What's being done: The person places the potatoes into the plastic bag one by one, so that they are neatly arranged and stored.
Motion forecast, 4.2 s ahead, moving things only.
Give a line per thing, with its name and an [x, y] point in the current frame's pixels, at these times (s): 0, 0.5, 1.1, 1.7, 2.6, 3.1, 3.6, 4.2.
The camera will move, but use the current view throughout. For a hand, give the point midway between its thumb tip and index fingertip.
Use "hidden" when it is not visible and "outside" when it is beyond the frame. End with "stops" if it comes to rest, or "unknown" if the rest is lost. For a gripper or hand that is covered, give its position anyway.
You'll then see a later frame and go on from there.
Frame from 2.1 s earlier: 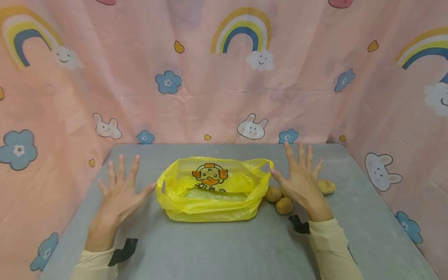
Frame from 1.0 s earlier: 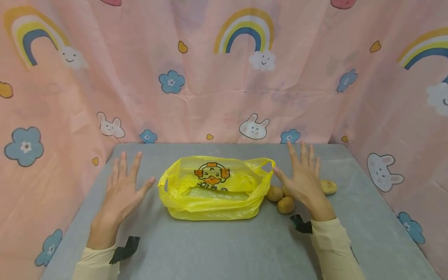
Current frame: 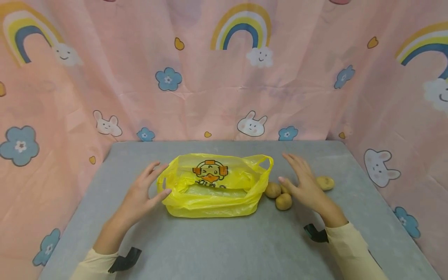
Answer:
left hand: [177, 177] [181, 182] [186, 184] stops
right hand: [286, 165] [286, 174] [283, 178] [283, 183] [291, 192] [289, 196] stops

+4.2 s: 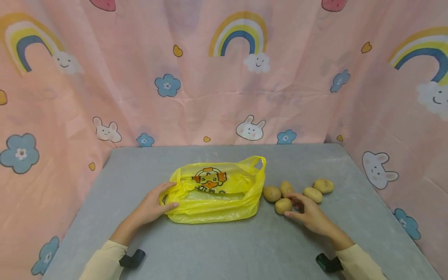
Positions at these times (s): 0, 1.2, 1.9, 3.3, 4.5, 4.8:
small yellow potato: [283, 206] [286, 208] [283, 198] [224, 175] [193, 182] [191, 185]
right hand: [290, 203] [292, 206] [291, 197] [234, 175] [199, 181] [199, 183]

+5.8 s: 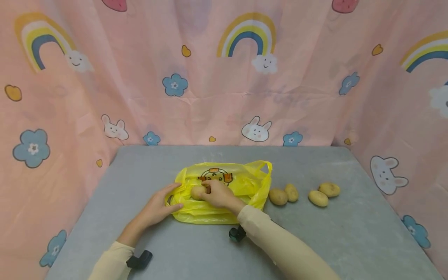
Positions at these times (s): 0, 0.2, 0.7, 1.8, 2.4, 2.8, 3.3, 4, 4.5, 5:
right hand: [206, 188] [207, 186] [208, 181] [261, 186] [290, 190] [292, 192] [290, 192] [284, 193] stops

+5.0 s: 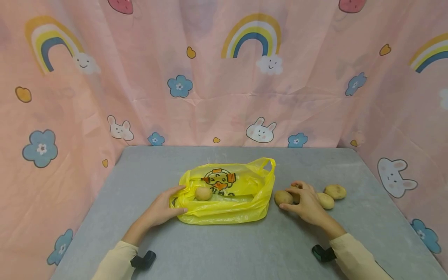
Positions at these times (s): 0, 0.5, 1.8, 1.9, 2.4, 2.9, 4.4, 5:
round brownish potato: [283, 198] [288, 195] [254, 194] [251, 194] [231, 191] [222, 188] [220, 194] [220, 194]
right hand: [287, 197] [292, 194] [258, 193] [255, 192] [235, 190] [227, 187] [224, 191] [224, 192]

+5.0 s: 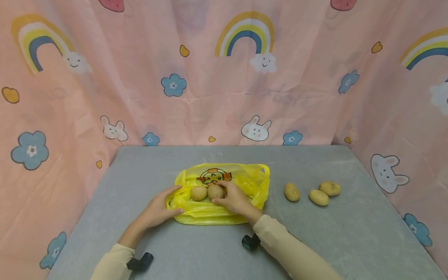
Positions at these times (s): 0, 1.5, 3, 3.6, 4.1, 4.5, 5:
right hand: [220, 191] [223, 187] [235, 190] [246, 192] [253, 194] [261, 195] [273, 191]

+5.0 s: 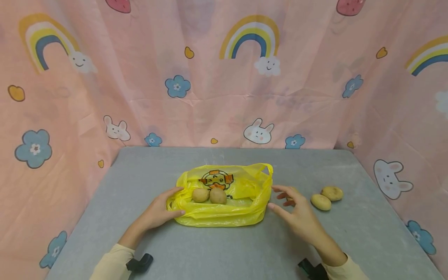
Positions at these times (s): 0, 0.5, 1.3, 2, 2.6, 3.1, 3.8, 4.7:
oval yellow potato: [294, 197] [294, 197] [294, 197] [294, 196] [295, 196] [294, 195] [295, 191] [283, 192]
right hand: [275, 195] [281, 195] [291, 192] [297, 191] [297, 193] [297, 193] [298, 188] [288, 190]

